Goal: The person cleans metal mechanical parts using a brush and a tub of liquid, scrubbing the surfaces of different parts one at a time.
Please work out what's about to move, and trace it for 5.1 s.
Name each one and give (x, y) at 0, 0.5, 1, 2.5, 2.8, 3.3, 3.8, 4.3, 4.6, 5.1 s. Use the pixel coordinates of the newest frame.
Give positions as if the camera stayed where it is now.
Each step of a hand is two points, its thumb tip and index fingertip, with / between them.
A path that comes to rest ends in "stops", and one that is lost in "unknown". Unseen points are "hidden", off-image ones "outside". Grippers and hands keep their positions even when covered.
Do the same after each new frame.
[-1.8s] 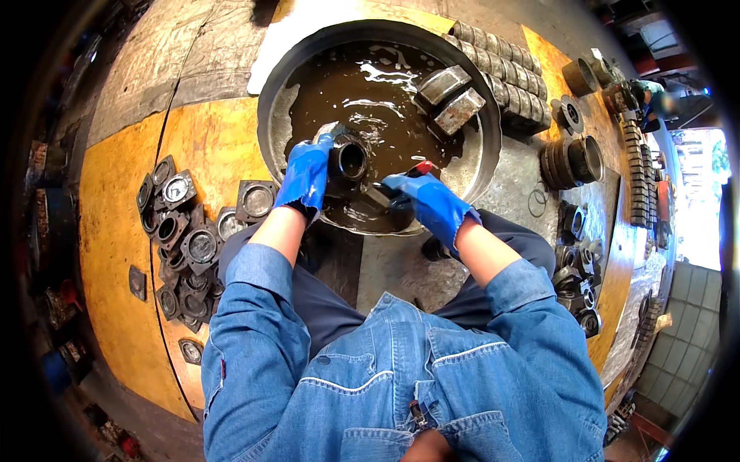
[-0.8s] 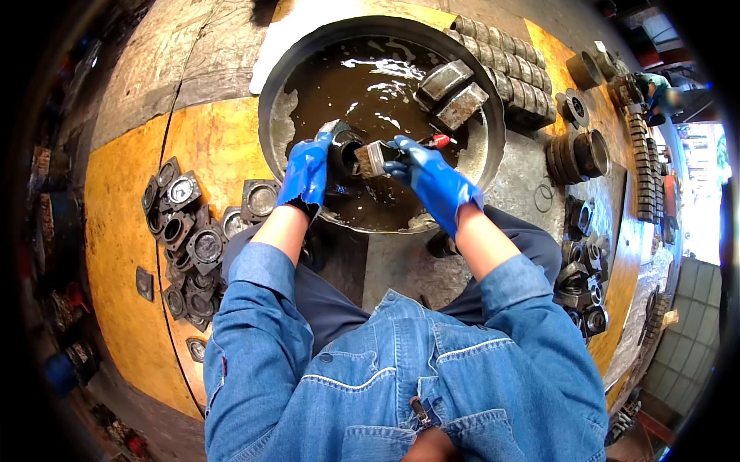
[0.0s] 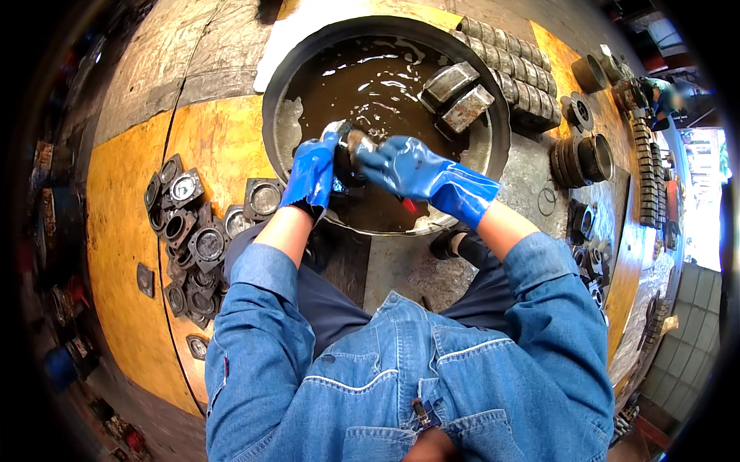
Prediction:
red-tipped cleaning brush: (382, 171) (417, 168) (412, 165) (426, 157) (409, 165) (420, 143) (439, 156) (432, 144) (423, 146) (410, 152)
dark metal bearing housing: (348, 155) (363, 154) (379, 162) (375, 173) (382, 171) (367, 160) (356, 152) (367, 158) (359, 159) (352, 161)
left hand: (340, 130)/(345, 146) (365, 127)/(356, 134) (395, 141)/(377, 135) (367, 200)/(360, 158) (382, 191)/(364, 161) (382, 182)/(358, 151) (353, 180)/(337, 156) (355, 184)/(336, 165) (349, 187)/(334, 161) (347, 189)/(335, 158)
right hand: (382, 170)/(368, 157) (414, 163)/(406, 169) (409, 151)/(402, 155) (421, 152)/(413, 157) (408, 158)/(399, 163) (413, 138)/(407, 131) (427, 153)/(420, 164) (418, 146)/(424, 153) (414, 147)/(421, 156) (411, 148)/(406, 146)

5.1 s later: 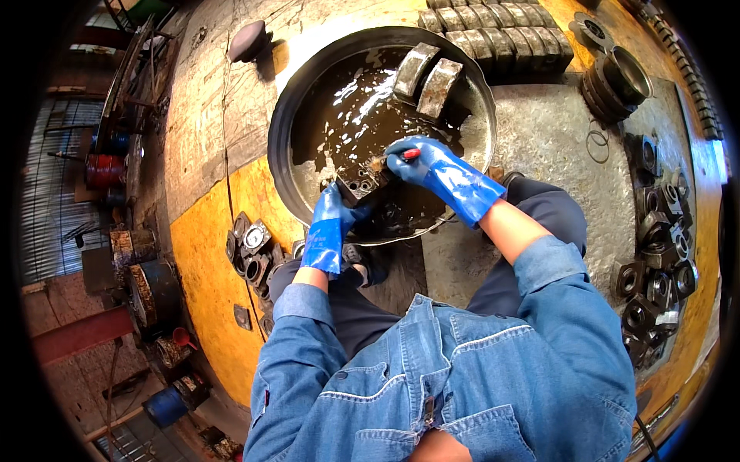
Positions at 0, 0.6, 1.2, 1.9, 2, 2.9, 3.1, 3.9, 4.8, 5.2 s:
red-tipped cleaning brush: (395, 158) (420, 150) (396, 131) (382, 149) (377, 160) (407, 123) (390, 133) (429, 140) (425, 138) (383, 154)
dark metal bearing housing: (365, 181) (372, 177) (374, 170) (366, 181) (364, 180) (372, 176) (369, 176) (375, 169) (372, 174) (366, 181)
left hand: (367, 207)/(351, 183) (363, 210)/(348, 189) (375, 198)/(357, 174) (368, 207)/(350, 183) (368, 207)/(350, 182) (371, 208)/(351, 185) (375, 205)/(353, 179) (375, 200)/(352, 173) (381, 201)/(354, 186) (383, 197)/(359, 184)
right hand: (393, 155)/(391, 154) (417, 152)/(426, 151) (393, 135)/(392, 142) (372, 158)/(377, 156) (372, 160)/(378, 158) (400, 120)/(402, 137) (385, 132)/(391, 146) (427, 152)/(433, 153) (418, 138)/(421, 142) (377, 156)/(377, 159)

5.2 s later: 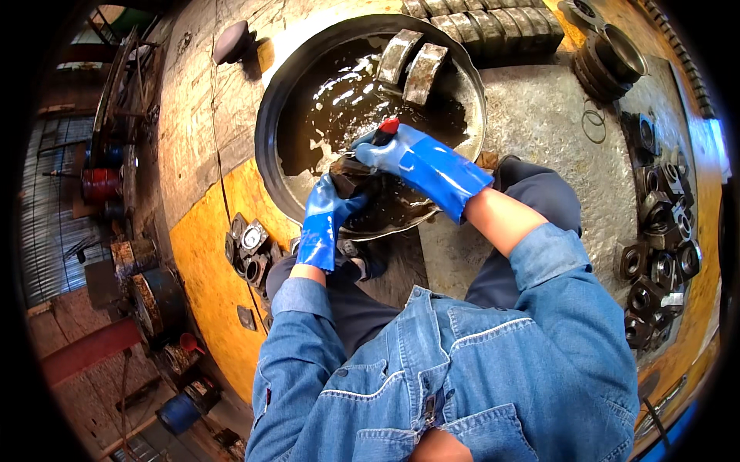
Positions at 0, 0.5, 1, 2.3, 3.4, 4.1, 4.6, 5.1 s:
red-tipped cleaning brush: (370, 146) (376, 141) (400, 122) hidden hidden hidden hidden hidden
dark metal bearing housing: (356, 174) (356, 172) (363, 165) (372, 157) (378, 187) (384, 198) (398, 202) (384, 213)
left hand: (374, 190)/(350, 178) (363, 196)/(341, 172) (365, 193)/(343, 172) (374, 158)/(378, 157) (359, 172)/(355, 152) (356, 153)/(370, 139) (375, 171)/(372, 145) (364, 196)/(358, 164)
right hand: (363, 148)/(364, 151) (373, 147)/(381, 150) (391, 125)/(398, 131) (398, 154)/(398, 155) (362, 164)/(373, 172) (342, 190)/(376, 194) (357, 198)/(386, 185) (353, 205)/(390, 181)

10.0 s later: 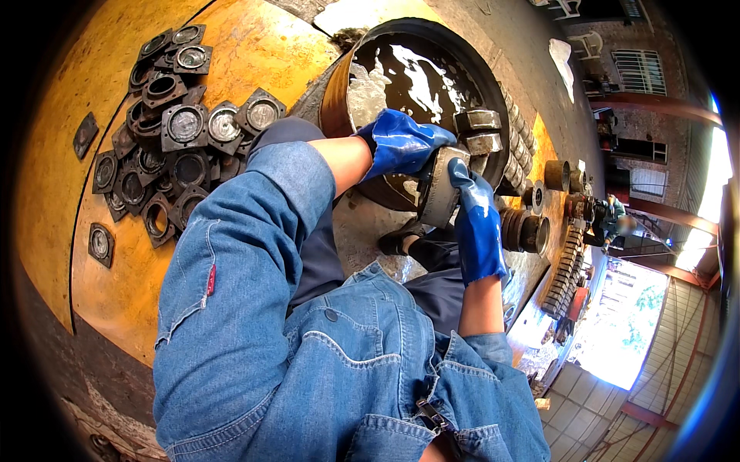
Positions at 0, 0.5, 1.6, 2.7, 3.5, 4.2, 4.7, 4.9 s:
dark metal bearing housing: (442, 187) (440, 186) (440, 187) (386, 124) (532, 373) hidden hidden hidden
left hand: (448, 159)/(455, 154) (438, 164)/(452, 147) (439, 166)/(455, 149) (359, 78)/(352, 84) (577, 297)/(568, 291) (443, 124)/(424, 122) (483, 109)/(472, 102) (480, 107)/(467, 100)
right hand: (462, 167)/(453, 173) (460, 164)/(448, 171) (459, 173)/(453, 173) (457, 164)/(436, 163) (536, 368)/(538, 378) (443, 175)/(449, 176) (404, 182)/(404, 182) (400, 191)/(397, 183)

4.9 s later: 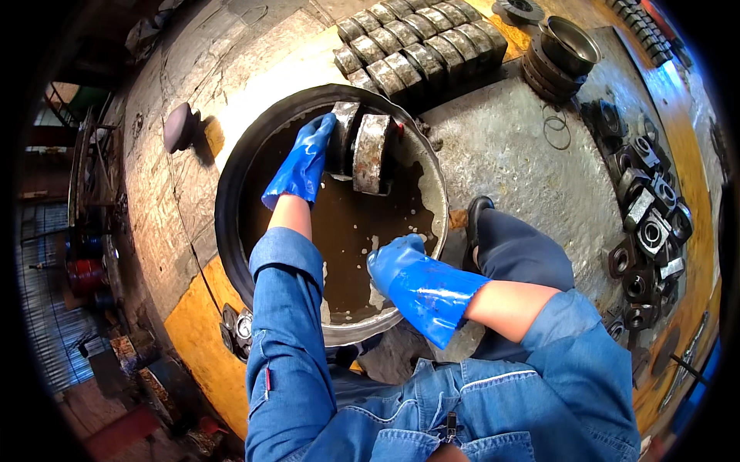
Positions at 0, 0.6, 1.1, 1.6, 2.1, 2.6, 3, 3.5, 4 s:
dark metal bearing housing: (341, 137) (325, 194) (320, 245) (322, 259) (322, 259) (317, 238) (316, 250) (305, 255) (309, 253)
thin bent metal rod: hidden hidden hidden (376, 268) (340, 268) (350, 226) (344, 239) (340, 247) (350, 250)
left hand: (335, 114)/(332, 115) (300, 169)/(313, 181) (295, 224)/(306, 228) (315, 283)/(327, 280) (306, 266)/(321, 264) (339, 254)/(299, 254) (335, 267)/(307, 269) (316, 275)/(289, 265) (320, 274)/(289, 266)
right hand: (393, 285)/(389, 274) (387, 252)/(401, 238) (408, 289)/(407, 282) (394, 235)/(401, 235) (384, 289)/(358, 259) (374, 231)/(381, 231) (372, 250)/(371, 243) (374, 260)/(372, 250) (379, 254)/(380, 247)

